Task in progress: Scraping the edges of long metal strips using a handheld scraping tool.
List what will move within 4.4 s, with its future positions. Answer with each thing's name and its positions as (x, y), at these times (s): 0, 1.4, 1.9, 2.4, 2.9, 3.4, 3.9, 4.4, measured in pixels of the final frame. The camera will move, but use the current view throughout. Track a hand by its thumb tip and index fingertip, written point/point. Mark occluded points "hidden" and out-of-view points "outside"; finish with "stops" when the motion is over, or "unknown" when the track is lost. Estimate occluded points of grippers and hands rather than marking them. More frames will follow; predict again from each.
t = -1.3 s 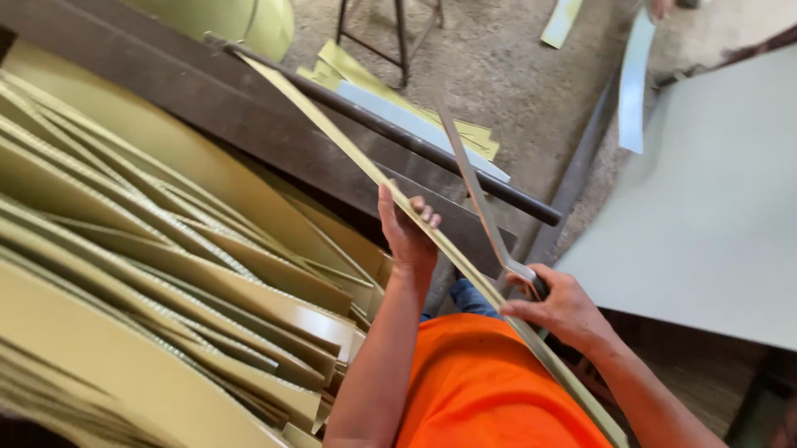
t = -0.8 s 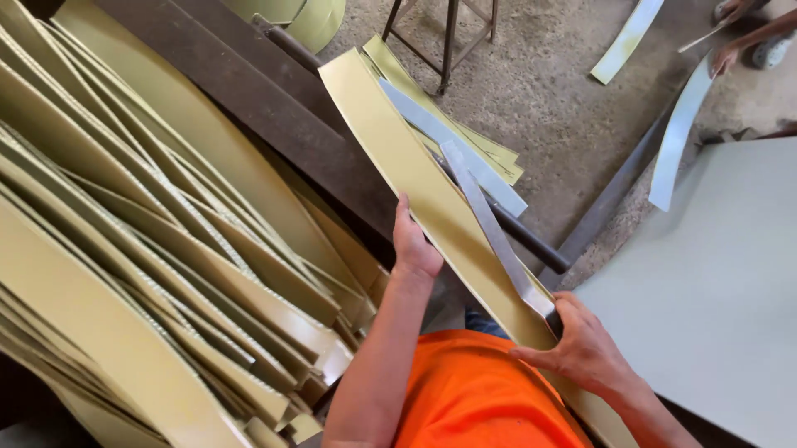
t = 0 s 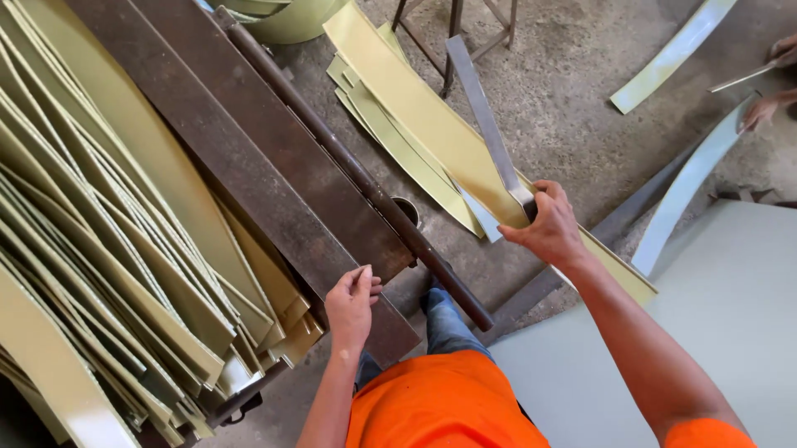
flat metal scraping tool with black handle: (498, 149) hidden hidden hidden (267, 286) (359, 233) (405, 248) (414, 263)
curved yellow and grey metal strip: (473, 168) (383, 157) stops
curved pale blue and yellow metal strip: (479, 214) (479, 214) (419, 131) (425, 105) (463, 136) stops
curved grey metal strip with yellow back: (44, 361) (44, 361) (44, 361) (44, 361) (44, 361) (44, 361) outside (187, 195)
right hand: (502, 231)/(531, 207) (497, 242)/(505, 242) (494, 243)/(499, 238) (526, 157)/(531, 161) (431, 229)/(432, 219) (419, 308)/(442, 298) (458, 323)/(479, 309) (473, 329)/(479, 307)

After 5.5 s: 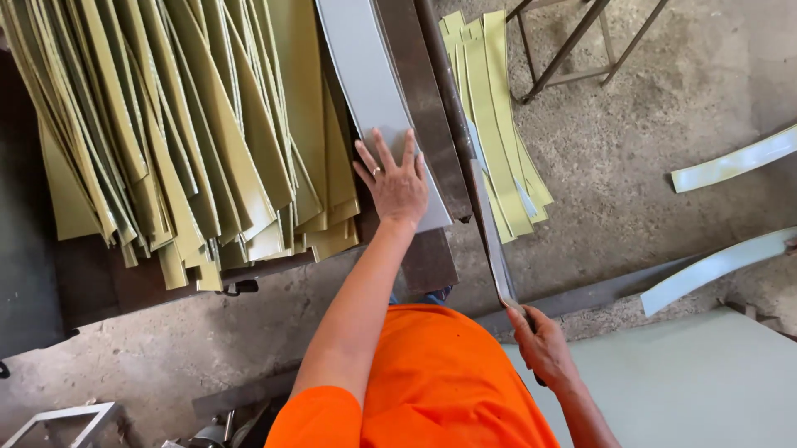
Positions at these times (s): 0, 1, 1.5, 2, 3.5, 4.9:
flat metal scraping tool with black handle: (498, 268) (481, 259) (483, 263) (580, 287) (544, 276) (508, 278)
curved grey metal strip with yellow back: (361, 62) (380, 58) (377, 62) (358, 86) (358, 72) (362, 72)
left hand: (420, 158)/(409, 130) (437, 175)/(413, 129) (434, 178)/(412, 133) (420, 168)/(396, 134) (413, 162)/(405, 133) (409, 162)/(398, 134)
right hand: (512, 313)/(511, 318) (498, 313)/(508, 313) (504, 317)/(513, 322) (576, 308)/(570, 319) (533, 329)/(529, 352) (521, 317)/(521, 331)

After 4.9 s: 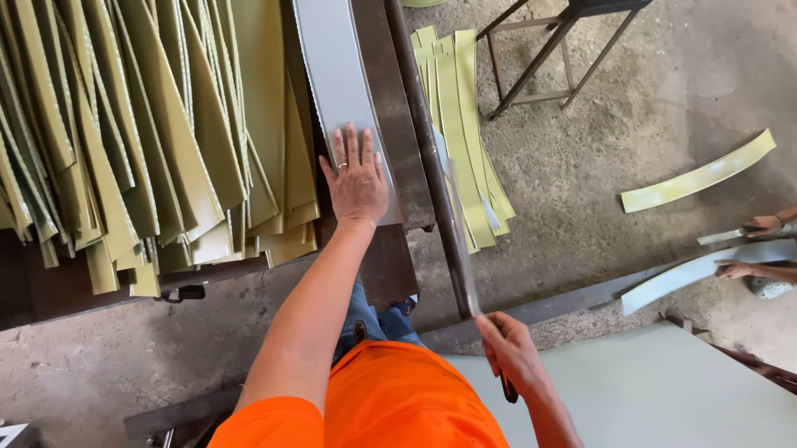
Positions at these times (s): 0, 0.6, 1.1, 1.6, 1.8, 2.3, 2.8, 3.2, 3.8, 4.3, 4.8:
flat metal scraping tool with black handle: (468, 280) (435, 284) (436, 265) (432, 265) (506, 235) (428, 301) (460, 299) (468, 269) (439, 256) (519, 233) (429, 262)
curved grey metal strip with yellow back: (334, 62) (327, 50) (331, 44) (329, 55) (328, 54) (328, 57) (332, 65) (328, 59) (334, 43) (341, 65) (339, 67)
right hand: (479, 319)/(478, 333) (466, 293)/(464, 316) (437, 291)/(448, 314) (449, 299)/(454, 319) (481, 291)/(478, 315) (469, 341)/(469, 368) (455, 338)/(458, 360) (449, 326)/(451, 346) (440, 309)/(448, 327) (505, 286)/(490, 302) (462, 274)/(459, 300)

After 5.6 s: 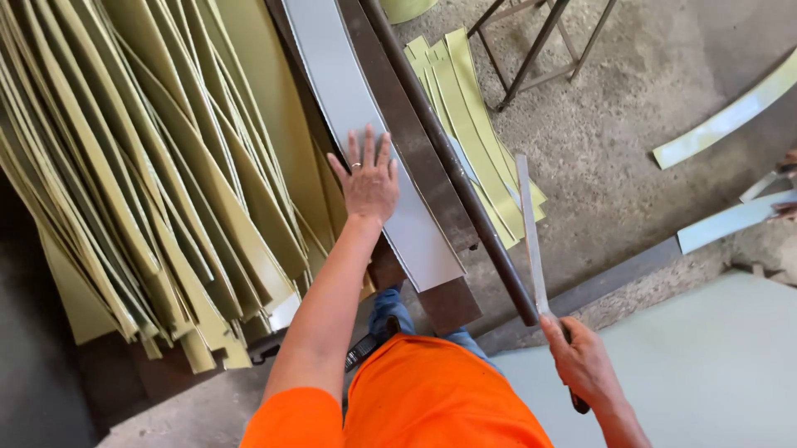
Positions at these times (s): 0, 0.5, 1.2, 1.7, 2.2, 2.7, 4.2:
flat metal scraping tool with black handle: (537, 268) (446, 266) (421, 238) (546, 222) (488, 276) (467, 310) (519, 331)
curved grey metal strip with yellow back: (346, 102) (334, 89) (337, 95) (337, 110) (348, 123) (334, 123) (344, 125)
left hand: (393, 166)/(384, 138) (392, 176)/(384, 143) (388, 175)/(373, 144) (373, 153)/(361, 125) (396, 186)/(381, 157) (407, 223)/(392, 191) (427, 248)/(409, 213)
right hand: (546, 319)/(553, 343) (481, 313)/(484, 329) (457, 280)/(465, 303) (543, 277)/(535, 286) (504, 332)/(508, 358) (501, 365)/(504, 384) (511, 400)/(511, 399)

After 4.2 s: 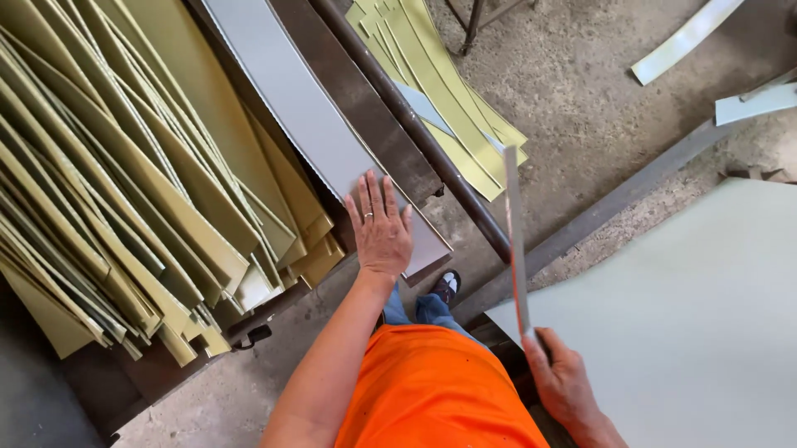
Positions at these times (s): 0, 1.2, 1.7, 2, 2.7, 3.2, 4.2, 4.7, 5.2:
flat metal scraping tool with black handle: (519, 274) (506, 256) (475, 256) (493, 235) (454, 253) (474, 197) (457, 211) (455, 210) (468, 227)
curved grey metal strip with yellow back: (296, 100) (305, 97) (309, 115) (314, 119) (319, 127) (319, 120) (317, 133) (320, 133) (323, 146)
left hand: (410, 209)/(383, 177) (431, 201)/(407, 152) (376, 170)/(353, 142) (376, 173)/(358, 142) (373, 170)/(353, 141) (375, 168)/(354, 139) (390, 167)/(377, 141) (387, 167)/(374, 141) (396, 187)/(383, 160)
right hand: (522, 343)/(524, 343) (510, 319)/(519, 325) (495, 325)/(506, 319) (516, 290)/(514, 293) (497, 273)/(505, 297) (500, 251)/(506, 274) (466, 269)/(492, 269) (469, 269)/(497, 263) (479, 286)/(505, 283)

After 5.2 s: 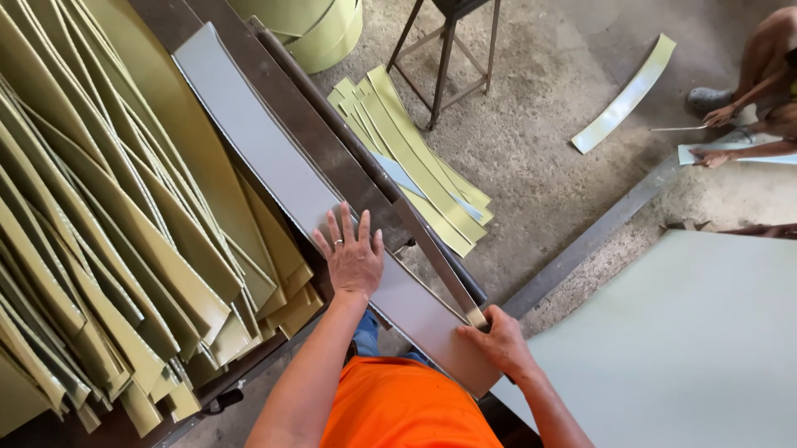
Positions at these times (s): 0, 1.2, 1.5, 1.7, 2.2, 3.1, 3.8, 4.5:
flat metal scraping tool with black handle: (446, 271) (462, 241) (448, 245) (445, 259) (434, 255) (450, 266) (455, 277) (433, 307)
curved grey metal strip with yellow back: (309, 199) (316, 208) (313, 204) (313, 210) (318, 212) (314, 223) (326, 224) (330, 223)
left hand: (378, 235)/(365, 211) (348, 222)/(321, 204) (347, 221)/(319, 204) (346, 221)/(318, 203) (346, 219)/(318, 202) (341, 216)/(280, 228) (369, 236)/(346, 211) (369, 235)/(353, 210)
right hand: (460, 328)/(484, 324) (482, 306)/(493, 304) (478, 309)/(490, 310) (472, 314)/(487, 315) (439, 316)/(458, 312) (447, 327)/(469, 331) (462, 330)/(479, 332) (469, 344)/(464, 357)

